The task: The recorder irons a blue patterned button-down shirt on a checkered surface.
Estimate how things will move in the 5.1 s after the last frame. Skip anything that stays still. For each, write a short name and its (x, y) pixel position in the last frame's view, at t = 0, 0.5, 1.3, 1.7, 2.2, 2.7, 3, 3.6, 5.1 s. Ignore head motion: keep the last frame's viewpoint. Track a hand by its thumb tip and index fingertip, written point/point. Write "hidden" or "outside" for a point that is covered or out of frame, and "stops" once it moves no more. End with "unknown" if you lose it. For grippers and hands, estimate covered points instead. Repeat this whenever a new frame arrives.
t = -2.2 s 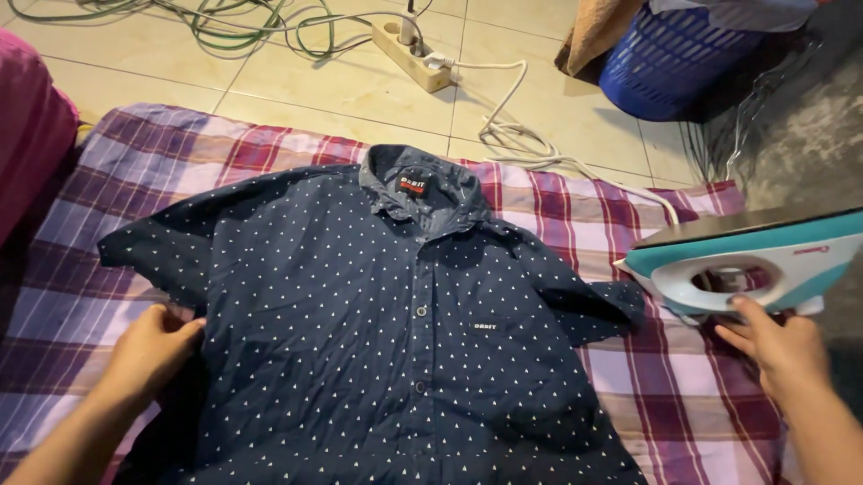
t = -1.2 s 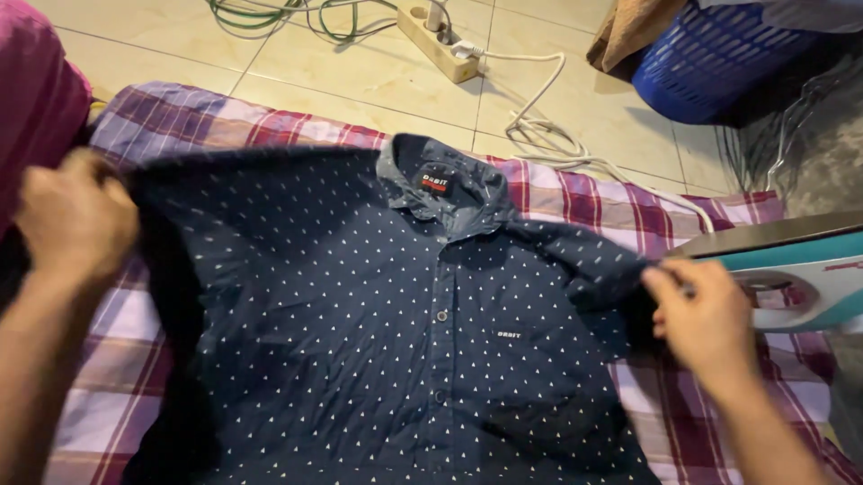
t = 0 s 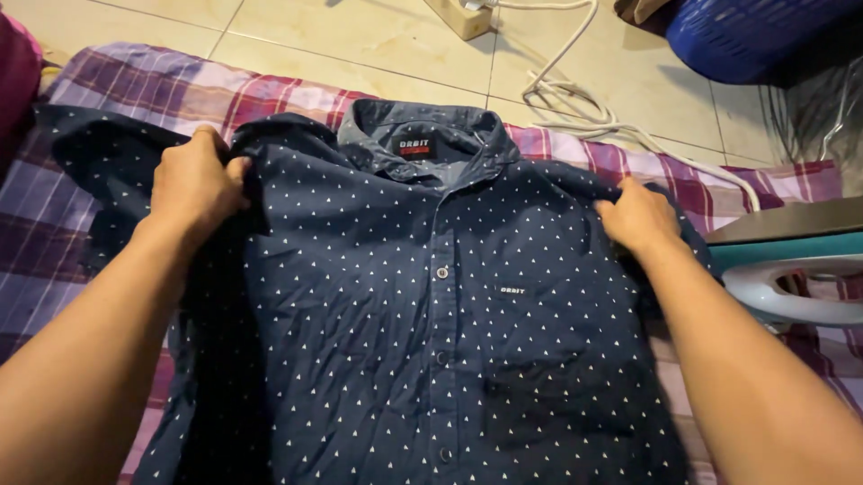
navy patterned button-down shirt: (425, 334) (417, 317) (411, 314) (400, 306) (396, 305) (399, 307) (393, 305) (399, 307) (418, 318)
left hand: (246, 164)/(220, 154) (279, 171)/(279, 148) outside/(546, 436) (575, 472)/(569, 437) (546, 448)/(524, 409) (503, 442)/(497, 407) (556, 413)/(530, 355) (545, 426)/(532, 376) (545, 413)/(515, 335)
right hand: (601, 204)/(636, 172) (574, 221)/(603, 168) (604, 421)/(601, 418) (590, 448)/(604, 459) (620, 446)/(630, 455) (626, 459)/(646, 473) (656, 307)/(642, 331) (650, 321)/(639, 331) (798, 292)/(825, 290)

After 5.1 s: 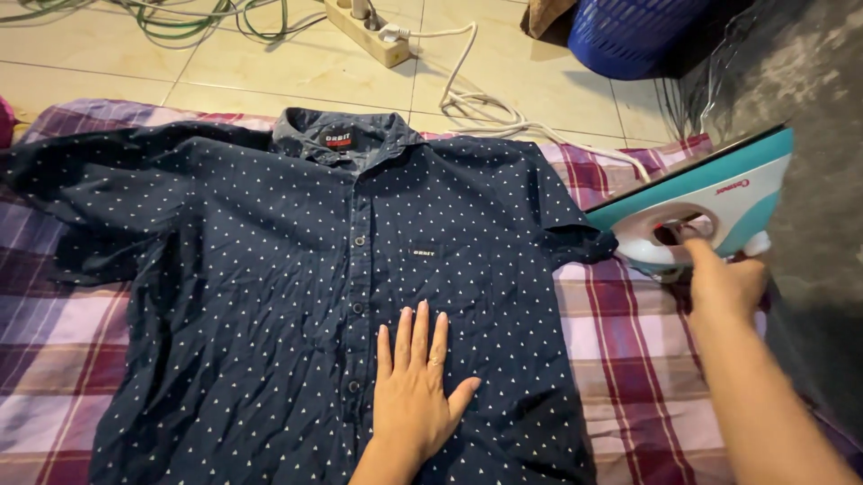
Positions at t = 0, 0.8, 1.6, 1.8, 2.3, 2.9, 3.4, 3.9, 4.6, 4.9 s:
teal and white clothes iron: (696, 210) hidden (518, 309) (506, 271) (528, 345) (492, 304) (430, 332) (407, 399) (398, 300) (374, 317)
left hand: (475, 380)/(437, 312) (489, 415)/(430, 313) (489, 430)/(406, 323) (491, 431)/(407, 324) (492, 432)/(407, 325) (444, 369)/(398, 324) (373, 364)/(333, 311) (356, 360)/(329, 313) (370, 373)/(323, 313) (360, 369)/(340, 325)

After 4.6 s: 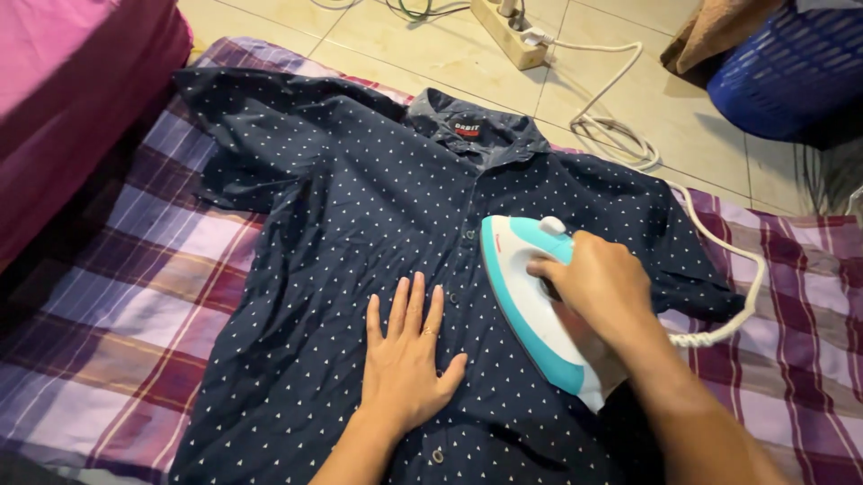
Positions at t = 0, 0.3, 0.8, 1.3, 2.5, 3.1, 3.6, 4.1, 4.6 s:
navy patterned button-down shirt: (438, 296) (438, 296) (438, 296) (438, 296) (443, 293) (460, 296) (460, 295) (465, 292) (456, 279)
teal and white clothes iron: (553, 303) (547, 317) (535, 315) (564, 386) (565, 390) (417, 335) (415, 280) (401, 311) (368, 290)
left hand: (461, 358)/(434, 288) (455, 352)/(447, 304) (444, 348)/(437, 299) (405, 409)/(380, 329) (226, 298)/(224, 331) (303, 209)/(279, 220) (262, 204)/(253, 209) (255, 196)/(258, 221) (228, 244)/(232, 256)
right hand: (533, 267)/(574, 264) (530, 287)/(575, 286) (510, 295)/(554, 282) (550, 383)/(587, 358) (543, 368)/(584, 353) (419, 285)/(467, 295) (425, 216)/(470, 227) (396, 272)/(445, 273) (361, 246)/(405, 248)

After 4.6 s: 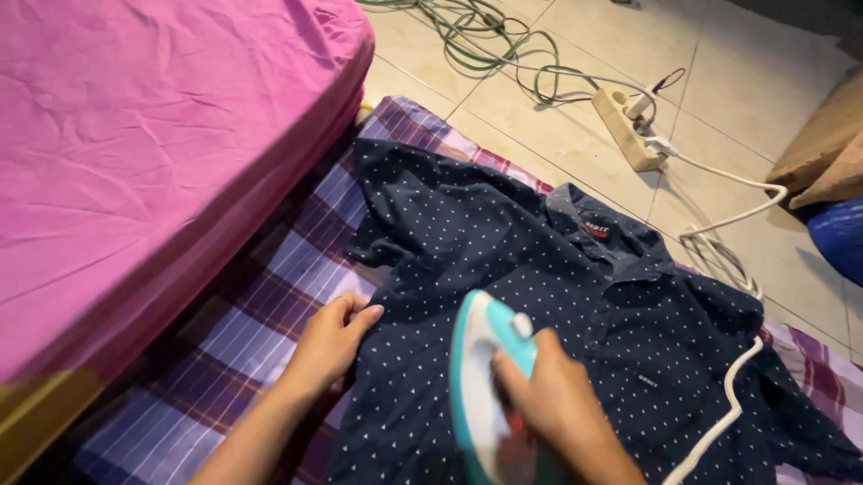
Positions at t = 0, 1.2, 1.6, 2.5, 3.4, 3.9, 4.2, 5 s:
navy patterned button-down shirt: (560, 384) (560, 389) (567, 389) (569, 389) (573, 395) (566, 391) (568, 393) (546, 407)
teal and white clothes iron: (502, 393) (460, 391) (467, 393) (453, 396) (473, 395) (518, 374) (531, 332) (653, 446)
left hand: (377, 313)/(372, 320) (382, 481)/outside (318, 484)/outside outside (318, 476)/outside outside outside (360, 338)/(351, 348)
right hand: (505, 352)/(539, 358) (432, 363)/(470, 350) (441, 365)/(474, 345) (428, 366)/(456, 338) (447, 355)/(478, 337) (501, 322)/(540, 316) (513, 277)/(547, 278) (636, 386)/(648, 409)

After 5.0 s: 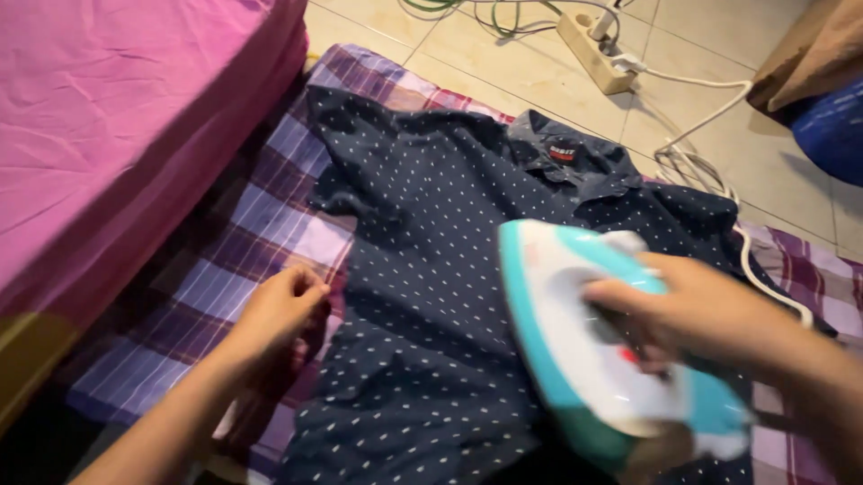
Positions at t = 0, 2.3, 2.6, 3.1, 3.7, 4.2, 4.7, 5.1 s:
navy patterned button-down shirt: (519, 330) (538, 329) (534, 331) (531, 316) (532, 254) (568, 289) (557, 295) (570, 300)
teal and white clothes iron: (614, 344) outside stops
left hand: (327, 288)/(321, 299) (385, 243)/(358, 241) (354, 212)/(342, 211) (385, 175)/(389, 189) (385, 83)/(324, 80) (583, 384)/(590, 382) outside/(706, 426) (636, 386)/(628, 361)

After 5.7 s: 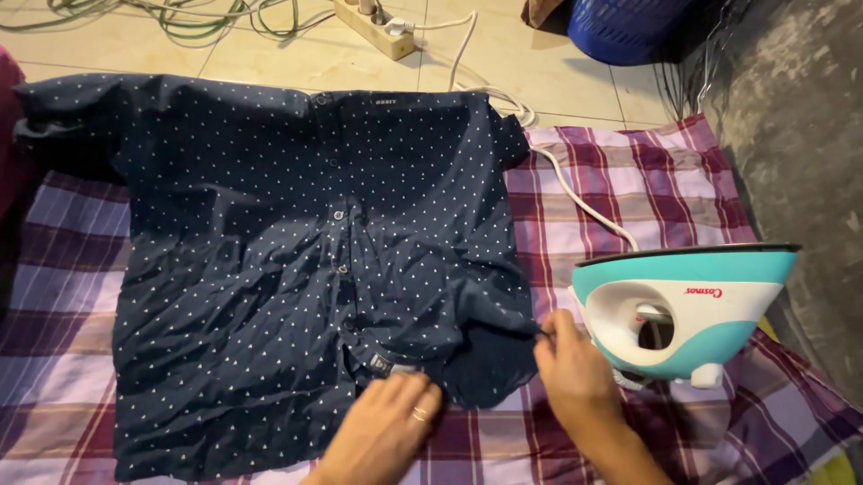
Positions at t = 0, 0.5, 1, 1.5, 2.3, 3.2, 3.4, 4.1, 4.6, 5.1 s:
navy patterned button-down shirt: (324, 249) (328, 257) (327, 261) (326, 261) (326, 268) (323, 276) (318, 277) (326, 277) (325, 282) (323, 286)
left hand: (428, 430)/(432, 393) (390, 393)/(411, 352) (403, 431)/(404, 397) (411, 370)/(421, 343) (369, 471)/(371, 451) (329, 476)/(352, 437) (318, 451)/(344, 398) (301, 469)/(315, 422) (279, 383)/(276, 397) (264, 339)/(264, 314)
right hand: (537, 342)/(546, 332) (573, 370)/(572, 347) (562, 391)/(535, 357) (551, 393)/(541, 362) (572, 394)/(571, 378) (445, 364)/(455, 343) (410, 415)/(395, 391) (440, 426)/(403, 386) outside/(366, 460) outside

